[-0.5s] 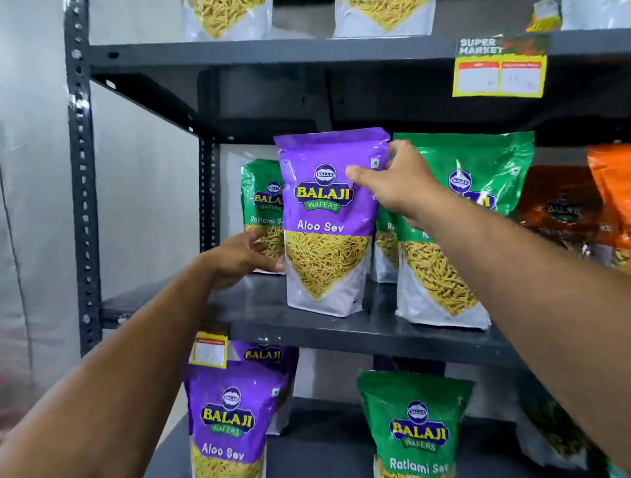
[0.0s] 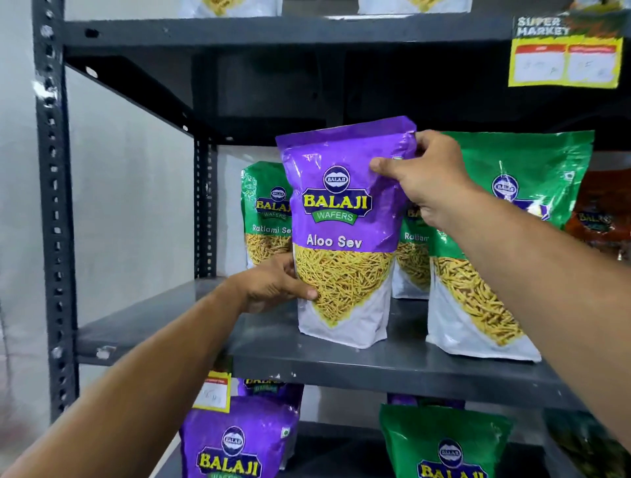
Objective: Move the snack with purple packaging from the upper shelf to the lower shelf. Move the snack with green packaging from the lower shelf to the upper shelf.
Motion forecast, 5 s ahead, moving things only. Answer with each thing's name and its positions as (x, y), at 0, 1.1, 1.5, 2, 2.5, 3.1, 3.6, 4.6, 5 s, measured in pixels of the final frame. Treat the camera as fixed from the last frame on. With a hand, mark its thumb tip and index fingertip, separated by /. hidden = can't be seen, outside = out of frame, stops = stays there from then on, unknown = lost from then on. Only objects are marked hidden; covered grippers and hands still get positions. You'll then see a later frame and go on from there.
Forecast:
purple Balaji Aloo Sev pouch: (345, 235) outside outside outside stops
green Balaji Ratlami Sev pouch: (447, 451) (447, 451) (447, 451) (447, 451) (447, 451) outside outside (340, 236) (314, 226)
left hand: (314, 300)/(329, 272) outside outside outside outside outside outside (310, 391)/(300, 337) (298, 322)/(286, 307)
right hand: (366, 168)/(385, 152) (453, 454)/(451, 408) outside/(399, 462) (388, 454)/(380, 401) outside/(495, 442) (495, 470)/(488, 448) outside (354, 165)/(395, 165) (322, 173)/(366, 172)

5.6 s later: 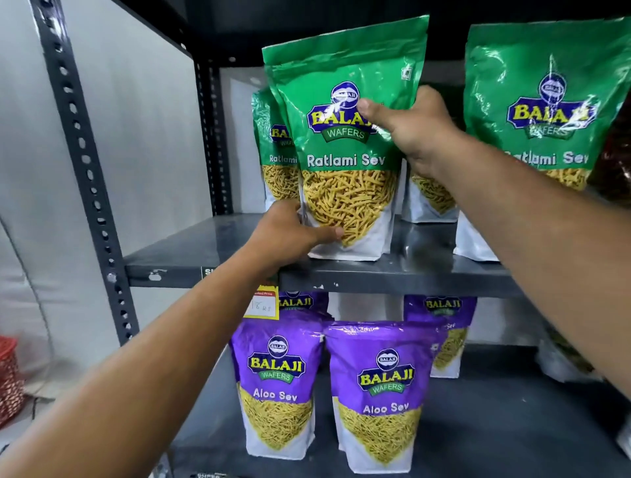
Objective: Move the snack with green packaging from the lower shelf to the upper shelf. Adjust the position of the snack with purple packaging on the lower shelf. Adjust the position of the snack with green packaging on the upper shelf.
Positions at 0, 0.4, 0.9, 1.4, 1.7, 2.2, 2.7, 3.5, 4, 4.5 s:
purple Balaji Aloo Sev pouch: (384, 397) (384, 397) (380, 395) (410, 397) (487, 391) (482, 388) (473, 387) (465, 387) (493, 365) (493, 365)
green Balaji Ratlami Sev pouch: (347, 144) (347, 169) (347, 169) (347, 169) (347, 169) (347, 169) (347, 169) (347, 169) (347, 169) (348, 152)
left hand: (342, 232)/(323, 227) (332, 302)/(301, 252) outside/(340, 431) (403, 466)/(389, 445) (477, 464)/(462, 438) (479, 456)/(459, 434) (478, 460)/(451, 430) (465, 466)/(452, 430) (391, 267)/(358, 217) (311, 243)/(322, 217)
right hand: (351, 99)/(399, 94) (398, 185)/(436, 128) (407, 394)/(420, 353) (437, 384)/(435, 364) (513, 376)/(506, 358) (511, 376)/(499, 359) (523, 424)/(499, 371) (505, 465)/(497, 410) (510, 313)/(524, 271) (393, 244)/(383, 218)

